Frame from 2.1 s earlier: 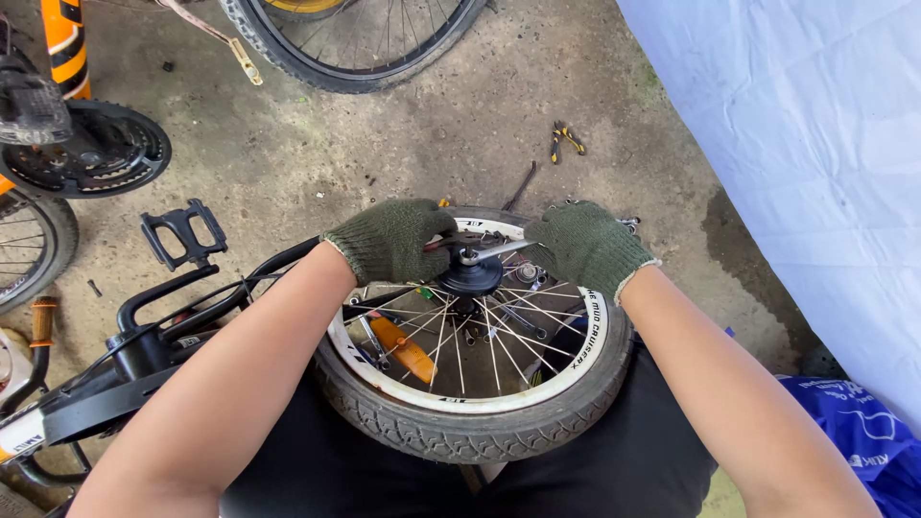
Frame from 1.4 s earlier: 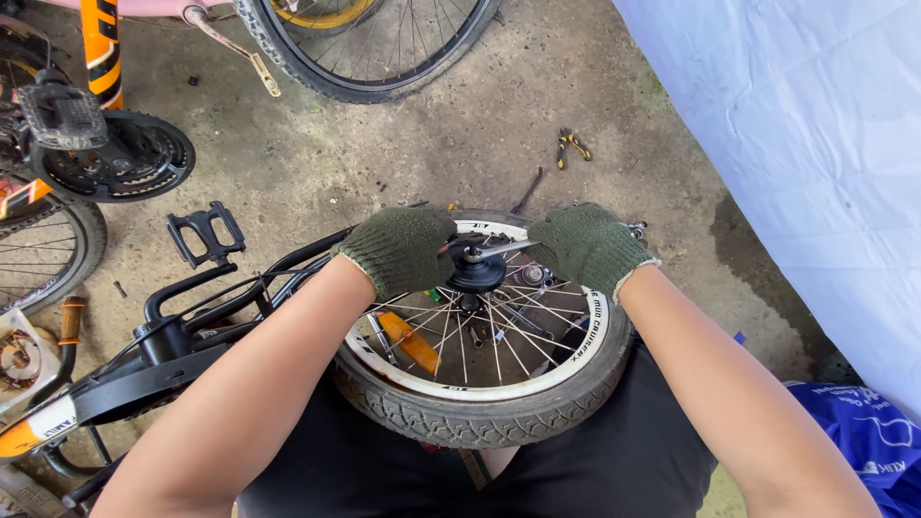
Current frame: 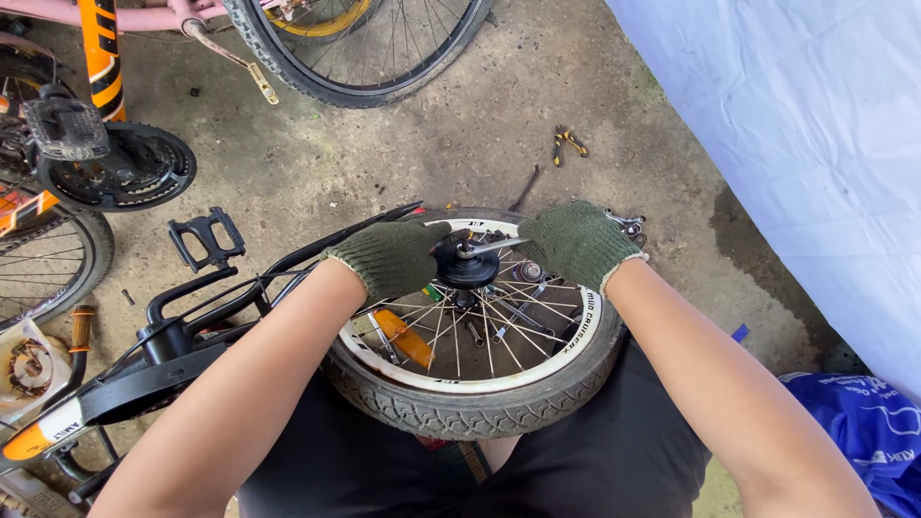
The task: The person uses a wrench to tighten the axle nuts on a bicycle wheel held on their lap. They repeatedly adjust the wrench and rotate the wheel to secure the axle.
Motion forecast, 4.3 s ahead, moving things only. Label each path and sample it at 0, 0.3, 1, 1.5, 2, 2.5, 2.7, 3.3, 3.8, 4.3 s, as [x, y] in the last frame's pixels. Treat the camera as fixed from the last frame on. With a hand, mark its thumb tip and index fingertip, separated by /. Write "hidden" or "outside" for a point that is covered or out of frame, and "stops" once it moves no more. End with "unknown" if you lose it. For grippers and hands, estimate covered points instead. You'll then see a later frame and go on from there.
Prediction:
left hand: [442, 264]/[444, 239] [428, 260]/[435, 238] [426, 259]/[431, 241] [442, 261]/[423, 248] [446, 260]/[428, 245] [453, 260]/[432, 245] [447, 259]/[428, 243] [448, 226]/[438, 229] [444, 283]/[428, 252] [438, 261]/[431, 250]
right hand: [528, 247]/[531, 237] [528, 248]/[534, 236] [530, 253]/[532, 249] [520, 257]/[528, 243] [519, 251]/[524, 237] [517, 247]/[514, 225] [520, 252]/[527, 239] [509, 268]/[535, 252] [524, 264]/[521, 255] [525, 258]/[525, 253]

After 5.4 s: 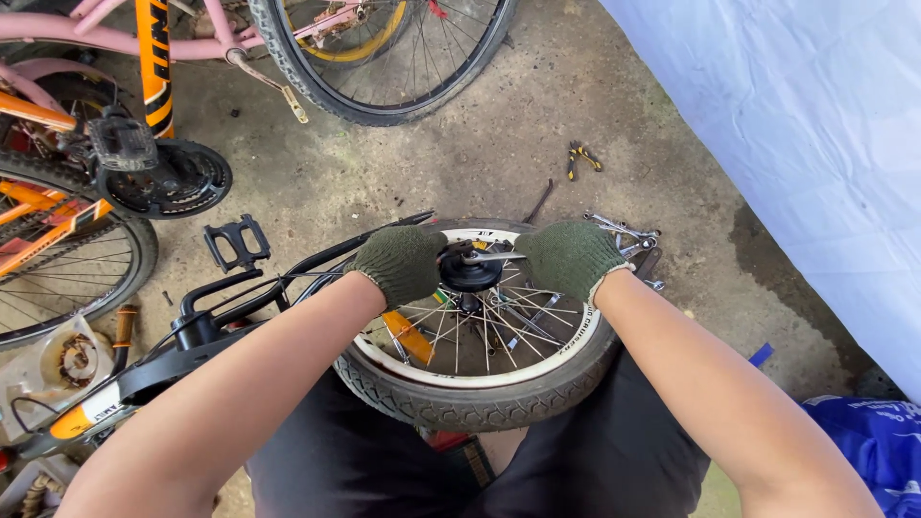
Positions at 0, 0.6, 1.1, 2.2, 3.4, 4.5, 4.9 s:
silver combination wrench: [509, 256] [504, 245] [481, 214] [511, 202] [495, 231] hidden hidden
red-handled pliers: [448, 252] [449, 257] [451, 258] [405, 195] [458, 215] [479, 213] [484, 213]
left hand: [435, 262]/[432, 237] [439, 266]/[435, 253] [441, 261]/[444, 251] [430, 220]/[432, 212] [465, 236]/[459, 223] [487, 234]/[498, 188] [490, 234]/[494, 204]
right hand: [515, 271]/[536, 257] [513, 222]/[518, 212] [461, 165]/[455, 155] [509, 222]/[479, 209] [477, 257]/[485, 246] [487, 255]/[497, 245] [499, 256]/[500, 243]

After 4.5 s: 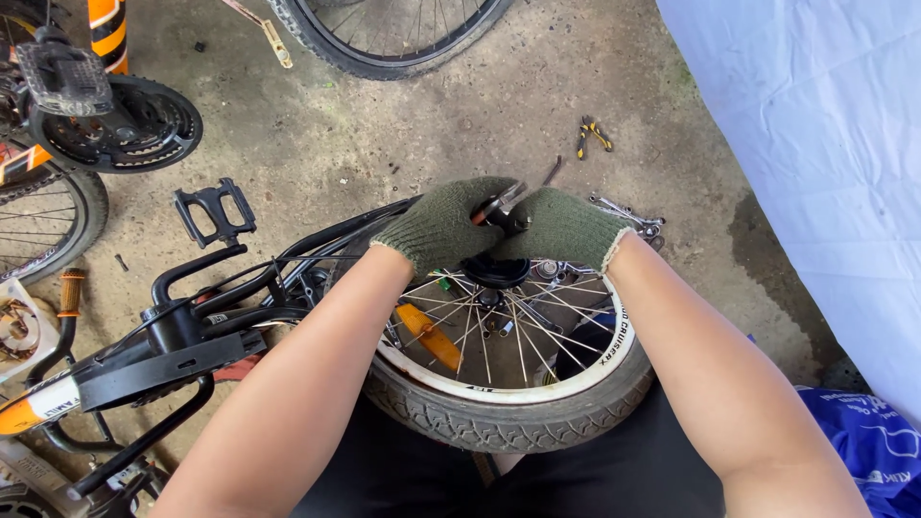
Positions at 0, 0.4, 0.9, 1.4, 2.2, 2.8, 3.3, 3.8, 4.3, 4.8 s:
silver combination wrench: hidden hidden hidden [540, 227] [596, 226] [597, 196] [578, 217] [573, 248] [561, 255] [559, 256]
red-handled pliers: [495, 207] [498, 206] [499, 201] [488, 227] [474, 234] [445, 190] [486, 219] [485, 236] [485, 236] [478, 231]
left hand: [504, 232]/[517, 180] [504, 230]/[508, 196] [505, 226]/[506, 197] [484, 256]/[488, 210] [483, 241]/[494, 223] [447, 216]/[451, 199] [477, 240]/[491, 237] [471, 256]/[496, 229] [494, 249]/[497, 216] [480, 247]/[479, 230]
right hand: [499, 252]/[507, 241] [511, 254]/[510, 237] [511, 250]/[511, 235] [520, 235]/[518, 228] [580, 165]/[565, 169] [654, 161]/[644, 158] [627, 222]/[615, 189] [614, 259]/[599, 244] [607, 266]/[594, 257] [598, 265]/[586, 253]

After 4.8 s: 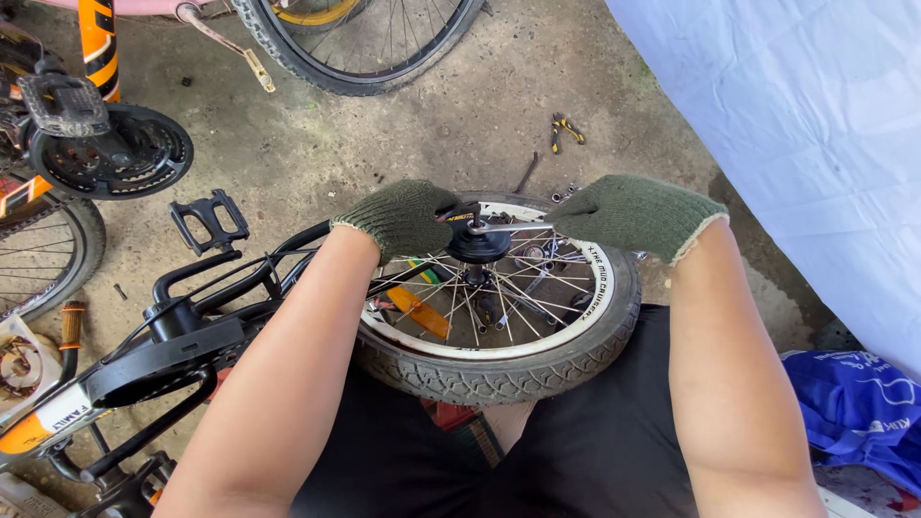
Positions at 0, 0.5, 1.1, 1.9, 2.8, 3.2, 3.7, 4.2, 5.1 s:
silver combination wrench: [530, 226] [530, 228] [527, 227] [528, 239] [453, 254] [471, 264] [507, 237] [514, 240] [517, 237]
red-handled pliers: [455, 213] [454, 215] [455, 216] [458, 221] [458, 218] [461, 215] [458, 218] [454, 226] [434, 231]
left hand: [456, 226]/[456, 213] [457, 226]/[458, 209] [462, 218]/[452, 205] [465, 232]/[443, 222] [468, 216]/[437, 223] [466, 218]/[441, 226] [443, 250]/[443, 221] [447, 244]/[435, 231] [438, 247]/[422, 234]
right hand: [565, 228]/[555, 223] [561, 229]/[555, 227] [559, 228]/[552, 224] [557, 260]/[537, 226] [400, 326]/[393, 296] [455, 334]/[454, 303] [518, 272]/[524, 249] [529, 264]/[530, 249] [537, 262]/[532, 244]

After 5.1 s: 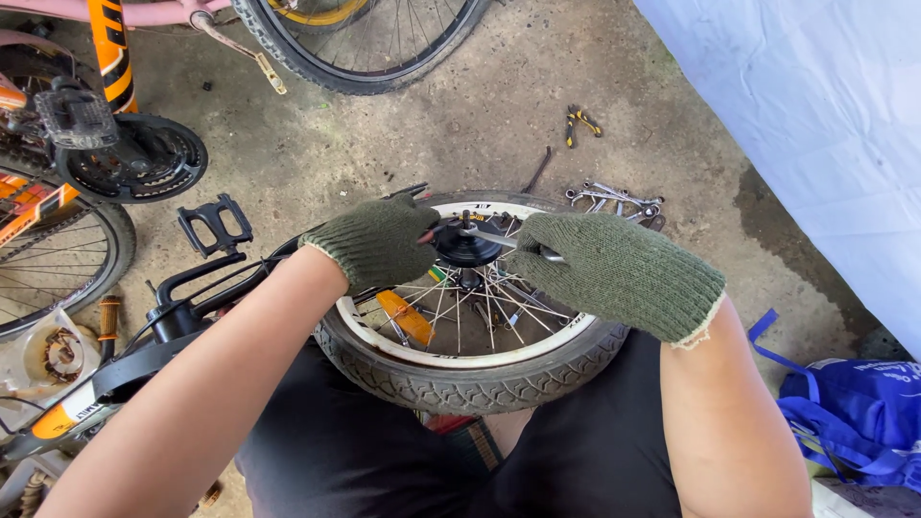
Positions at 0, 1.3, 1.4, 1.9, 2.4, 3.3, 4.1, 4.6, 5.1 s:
silver combination wrench: [507, 242] [499, 246] [499, 250] [498, 248] [511, 253] [511, 251] [507, 252] [505, 254] [480, 285]
left hand: [436, 250]/[422, 236] [441, 245]/[453, 198] [433, 240]/[458, 211] [437, 237]/[446, 198] [444, 241]/[444, 216] [445, 245]/[451, 235] [456, 234]/[455, 207] [449, 225]/[440, 232] [448, 222]/[431, 234]
right hand: [526, 269]/[523, 249] [513, 280]/[514, 266] [516, 290]/[512, 277] [536, 291]/[521, 256] [543, 280]/[526, 256] [536, 256]/[537, 253] [543, 264]/[534, 251] [519, 262]/[518, 247] [471, 299]/[459, 267]

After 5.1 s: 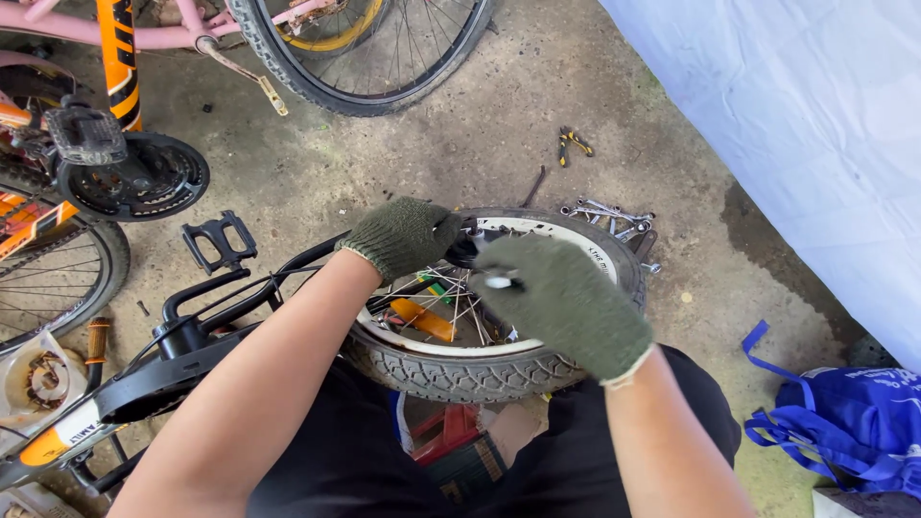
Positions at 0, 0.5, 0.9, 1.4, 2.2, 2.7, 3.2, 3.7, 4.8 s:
small bicycle wheel with white rim: [489, 302] [492, 306] [489, 302] [492, 298] [492, 274] [484, 277] [465, 314] [456, 344] [461, 335]
silver combination wrench: [492, 273] [471, 260] [500, 255] [454, 242] [488, 231] [485, 229] [478, 256] [477, 310] [479, 305]
red-handled pliers: [449, 226] [447, 228] [450, 225] [452, 222] [454, 213] [452, 252] [451, 288] [442, 316] [440, 251]
left hand: [454, 220]/[436, 233] [454, 224]/[439, 236] [459, 224]/[445, 230] [455, 232]/[442, 232] [464, 224]/[449, 223] [474, 274]/[448, 279] [440, 326]/[482, 300] [447, 331]/[426, 354] [437, 277]/[432, 266]
right hand: [483, 288]/[471, 257] [443, 319]/[457, 299] [521, 292]/[506, 246] [420, 306]/[418, 295] [503, 279]/[498, 249] [476, 263]/[489, 244] [527, 295]/[490, 264] [501, 387]/[498, 374] [503, 382]/[492, 359]

